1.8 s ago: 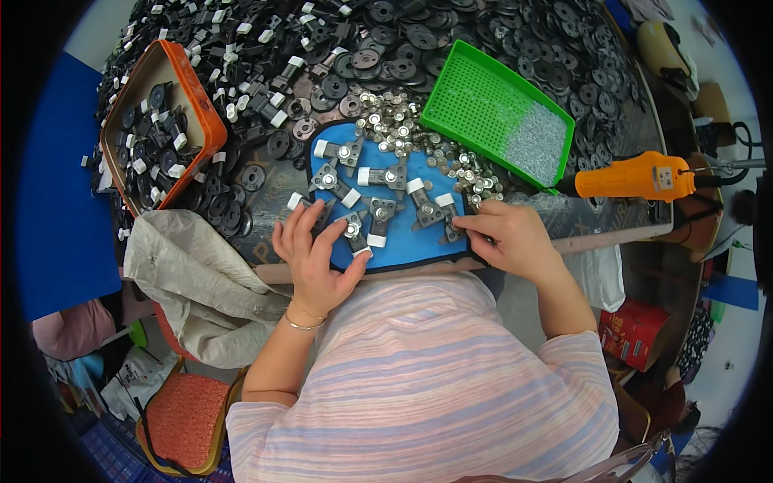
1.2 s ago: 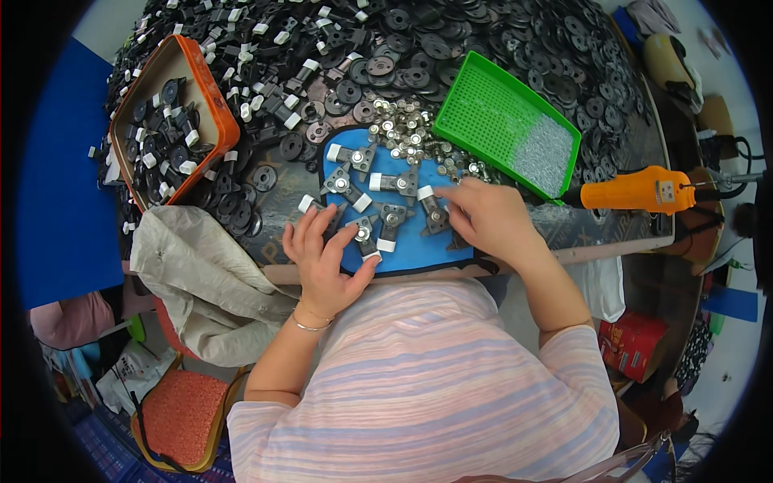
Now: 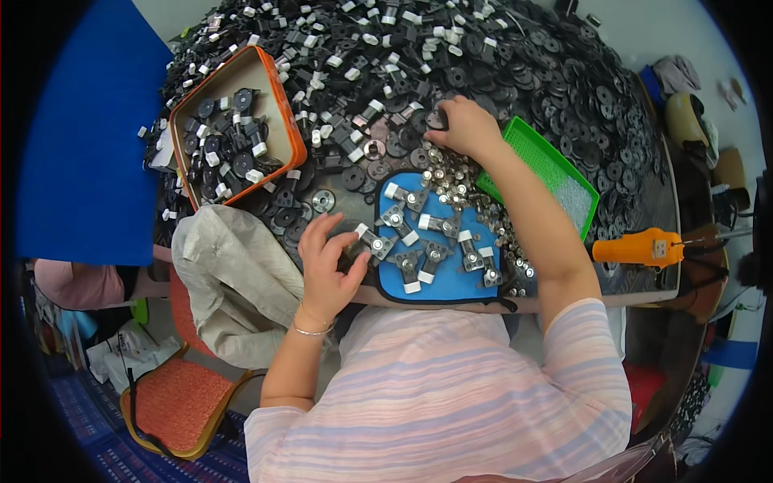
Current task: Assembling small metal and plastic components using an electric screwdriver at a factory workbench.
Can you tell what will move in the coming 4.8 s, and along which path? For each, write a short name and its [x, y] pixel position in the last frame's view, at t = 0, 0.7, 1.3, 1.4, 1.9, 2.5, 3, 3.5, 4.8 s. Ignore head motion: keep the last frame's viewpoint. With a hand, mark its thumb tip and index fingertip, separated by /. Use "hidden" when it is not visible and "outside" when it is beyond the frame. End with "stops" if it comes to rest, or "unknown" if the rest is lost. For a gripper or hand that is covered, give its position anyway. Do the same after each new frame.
orange electric screwdriver: [638, 248] [638, 248] [638, 248] [638, 248] [638, 248] [633, 240] [625, 208] [579, 151] [609, 183]
dark plastic disc: [438, 120] [437, 207] [448, 237] [452, 243] [450, 233] [447, 223] stops
left hand: [364, 256]/[353, 238] [371, 253]/[363, 235] [423, 251]/[427, 231] [436, 253]/[441, 232] [432, 229]/[428, 222] [447, 242]/[446, 209] [443, 243]/[444, 211] stops
right hand: [432, 136]/[444, 114] [441, 224]/[430, 188] [461, 257]/[444, 205] [464, 270]/[446, 204] [635, 293]/[668, 300] [616, 229]/[627, 202] [614, 196]/[622, 177] [554, 136]/[569, 125] [601, 177]/[603, 147]

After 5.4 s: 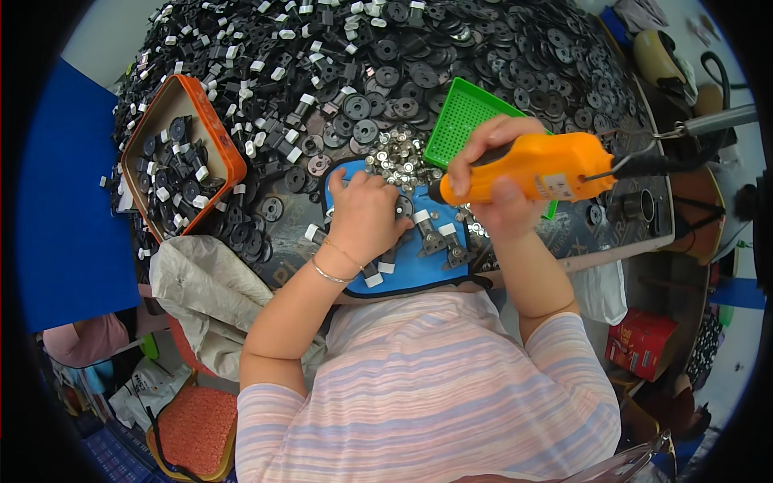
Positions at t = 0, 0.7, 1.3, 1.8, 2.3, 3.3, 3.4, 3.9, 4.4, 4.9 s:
orange electric screwdriver: [528, 171] [484, 171] [531, 159] [563, 164] [566, 132] [557, 102] [577, 127] [506, 214] [498, 220] [485, 221]
dark plastic disc: [296, 180] [296, 180] [296, 180] [295, 180] [325, 203] [355, 232] [379, 244] [390, 242] stops
left hand: [406, 223]/[391, 206] [405, 224]/[394, 207] [406, 223]/[393, 207] [303, 193]/[299, 166] [328, 221]/[333, 181] [362, 250]/[353, 216] [391, 262]/[372, 236] [407, 253]/[377, 237] [402, 259]/[386, 230] [401, 258]/[388, 231]
right hand: [499, 184]/[493, 133] [424, 194]/[437, 154] [527, 189]/[495, 132] [563, 172]/[548, 136] [543, 119]/[554, 102] [538, 90]/[541, 74] [574, 117]/[562, 88] [472, 242]/[463, 185] [465, 245]/[453, 193] [438, 247]/[436, 197]

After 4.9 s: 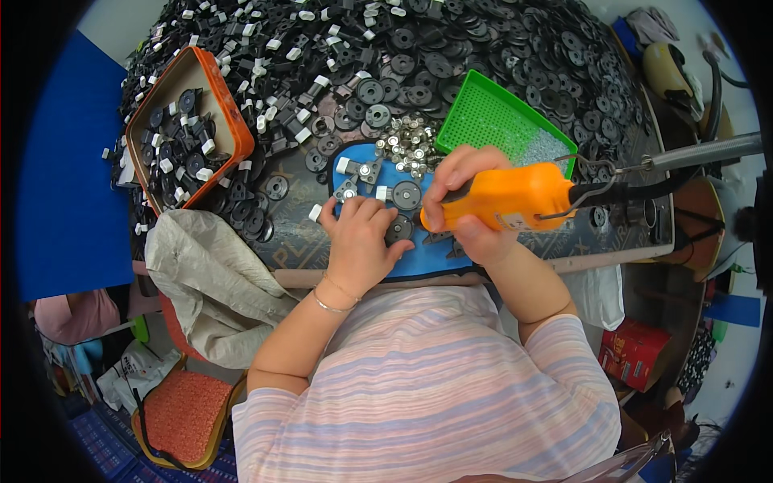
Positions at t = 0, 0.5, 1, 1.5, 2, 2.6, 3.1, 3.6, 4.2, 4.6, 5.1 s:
orange electric screwdriver: [500, 202] [475, 218] [591, 159] [564, 113] [561, 104] [586, 154] [557, 170] [537, 171] [477, 131] [452, 119] [449, 118]
dark plastic disc: [315, 161] [315, 161] [315, 161] [315, 161] [315, 161] [330, 143] [343, 181] [344, 187] [367, 169] stops
left hand: [405, 245]/[395, 217] [405, 248]/[391, 216] [406, 247]/[393, 215] [385, 238]/[358, 199] [329, 204]/[310, 184] [332, 153]/[328, 133] [330, 191]/[350, 179] [343, 205]/[351, 178] [373, 189]/[374, 146] [374, 191]/[368, 161] [373, 192]/[370, 161]
right hand: [452, 225]/[452, 176] [411, 254]/[420, 201] [580, 164]/[570, 123] [542, 100]/[550, 86] [540, 94]/[545, 80] [582, 151]/[577, 122] [555, 182]/[537, 132] [532, 184]/[514, 134] [429, 141]/[440, 102] [409, 131]/[414, 98] [400, 134]/[411, 97]

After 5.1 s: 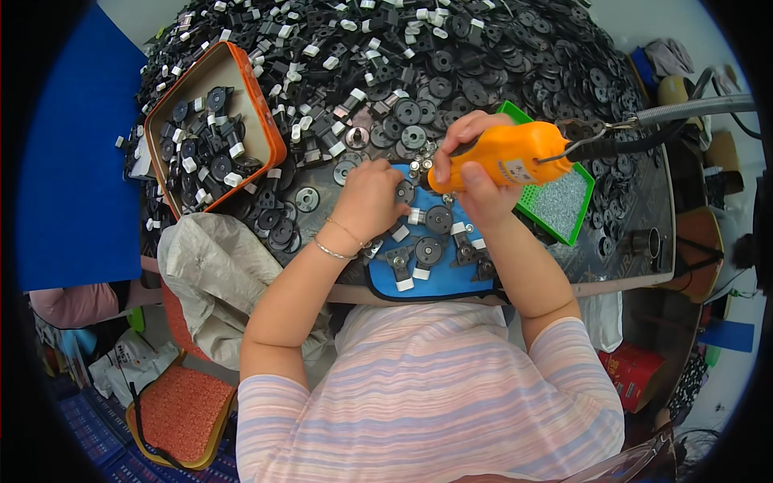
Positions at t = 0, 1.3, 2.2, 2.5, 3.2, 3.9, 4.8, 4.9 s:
orange electric screwdriver: [500, 158] [580, 155] [597, 155] [598, 154] [605, 193] [576, 211] [484, 227] [475, 229]
left hand: [401, 210]/[401, 180] [410, 208]/[403, 176] [386, 210]/[372, 178] [360, 197]/[348, 175] [389, 134]/[374, 130] [352, 253]/[349, 250] [373, 258]/[368, 223] [371, 256]/[367, 220]
right hand: [454, 168]/[466, 133] [536, 164]/[555, 114] [573, 138]/[589, 129] [574, 138]/[588, 129] [585, 184]/[596, 160] [559, 218]/[560, 174] [433, 255]/[433, 204] [420, 256]/[422, 206]

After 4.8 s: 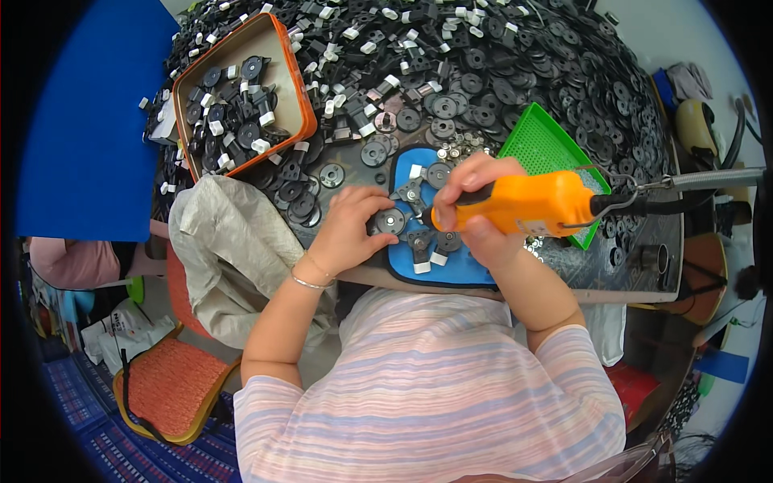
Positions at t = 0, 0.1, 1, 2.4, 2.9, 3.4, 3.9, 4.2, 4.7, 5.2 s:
orange electric screwdriver: [516, 205] [506, 206] [484, 198] [615, 210] [609, 213] [624, 217] [640, 214] [622, 175] [612, 150] [621, 150]
dark plastic disc: [373, 155] [373, 155] [373, 155] [385, 149] [421, 244] [422, 247] [423, 246] [422, 245] [419, 245] [414, 241]
left hand: [391, 241]/[390, 206] [389, 239]/[390, 203] [393, 243]/[392, 209] [370, 152]/[370, 142] [413, 242]/[415, 226] [418, 266]/[414, 232] [415, 261]/[416, 231] [415, 262]/[414, 235] [412, 262]/[411, 234] [407, 259]/[408, 226]
right hand: [465, 227]/[467, 180] [452, 228]/[456, 181] [420, 224]/[426, 180] [607, 222]/[599, 185] [600, 225]/[594, 190] [622, 230]/[616, 192] [638, 219]/[635, 185] [599, 154]/[612, 148] [586, 128]/[601, 123] [601, 128]/[610, 121]

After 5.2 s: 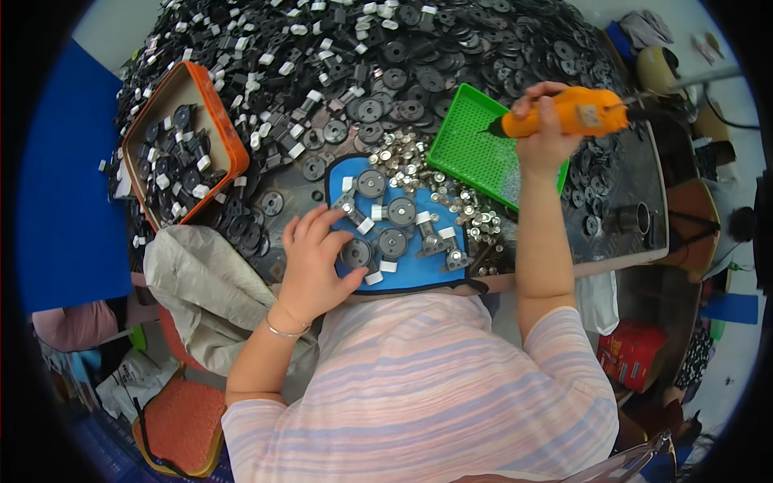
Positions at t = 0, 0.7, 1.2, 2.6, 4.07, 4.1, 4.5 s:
orange electric screwdriver: [565, 115] [490, 230] [442, 241] [600, 163] [583, 147] [575, 149] [486, 150]
left hand: [357, 271]/[350, 240] [372, 274]/[361, 244] [369, 274]/[364, 245] [267, 230]/[260, 232] [362, 218]/[339, 187] stops
right hand: [537, 96]/[548, 85] [454, 261]/[444, 207] [389, 270]/[385, 225] [596, 160]/[592, 129] [570, 138]/[570, 114] [563, 145]/[559, 117] [451, 166]/[446, 126]

